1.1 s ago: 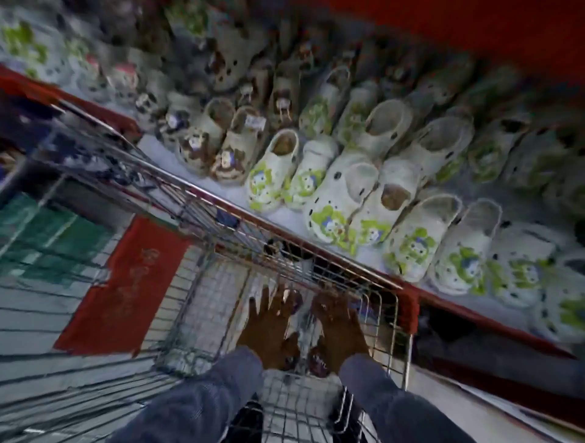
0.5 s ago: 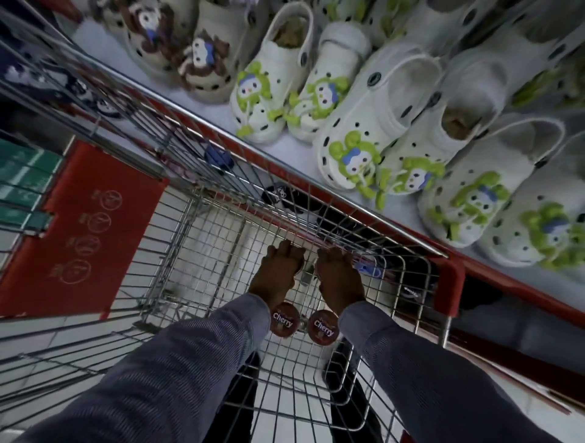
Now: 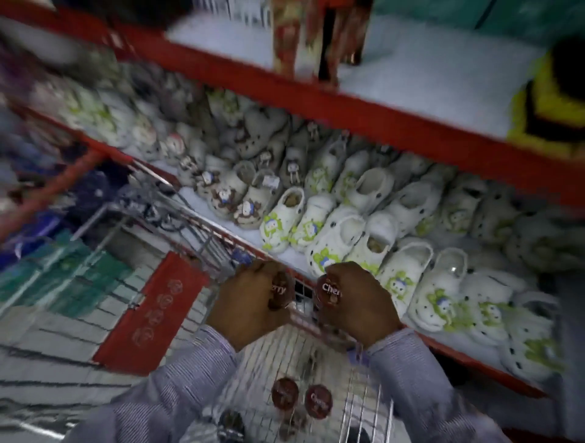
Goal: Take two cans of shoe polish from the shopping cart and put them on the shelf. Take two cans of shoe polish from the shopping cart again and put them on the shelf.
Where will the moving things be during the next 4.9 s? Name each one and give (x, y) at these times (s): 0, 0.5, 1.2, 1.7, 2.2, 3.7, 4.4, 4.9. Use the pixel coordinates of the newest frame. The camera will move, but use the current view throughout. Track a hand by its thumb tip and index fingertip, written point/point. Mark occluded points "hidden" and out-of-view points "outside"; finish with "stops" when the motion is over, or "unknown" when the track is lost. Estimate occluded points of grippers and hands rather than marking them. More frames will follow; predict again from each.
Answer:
round dark red Cherry shoe polish tin: (278, 290) (356, 105) (397, 66) stops
round dark red Cherry shoe polish tin: (329, 291) (457, 110) (452, 72) (453, 79) (453, 79) (453, 79) (453, 79) (456, 75)
round dark red Cherry shoe polish tin: (284, 393) (284, 393) (284, 393) (284, 393) (284, 393) (302, 251) (421, 62) (397, 90)
round dark red Cherry shoe polish tin: (318, 401) (318, 401) (318, 401) (318, 401) (318, 401) (366, 242) (467, 86) (456, 107)
left hand: (287, 315)/(284, 271) (395, 139)/(386, 42) (423, 69)/(406, 47) (434, 60)/outside (324, 319)/(327, 266) (312, 287)/(318, 225) (432, 88)/(441, 17) (427, 48)/(426, 30)
right hand: (319, 312)/(325, 273) (427, 150)/(462, 54) (439, 78)/(473, 38) (467, 77)/outside (354, 340)/(346, 290) (348, 267)/(370, 214) (456, 88)/(465, 83) (486, 58)/(479, 39)

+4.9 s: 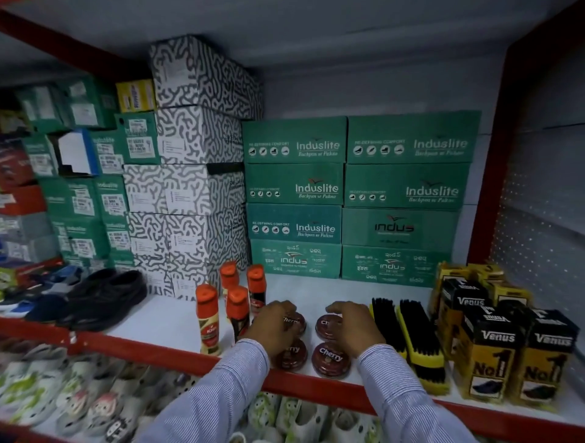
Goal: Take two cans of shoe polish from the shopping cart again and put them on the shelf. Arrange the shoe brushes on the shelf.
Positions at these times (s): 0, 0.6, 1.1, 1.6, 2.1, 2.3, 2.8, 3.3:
left hand: (299, 326)/(298, 312) (303, 322)/(307, 316) (296, 328)/(298, 323) (296, 359)/(299, 342) (295, 359)/(299, 344) (295, 360)/(300, 344) (296, 362)/(301, 345) (389, 349)/(390, 311)
right hand: (334, 328)/(328, 314) (331, 336)/(316, 330) (330, 336)/(322, 328) (318, 364)/(311, 358) (326, 363)/(313, 354) (328, 360)/(316, 354) (326, 362)/(313, 355) (419, 343)/(407, 314)

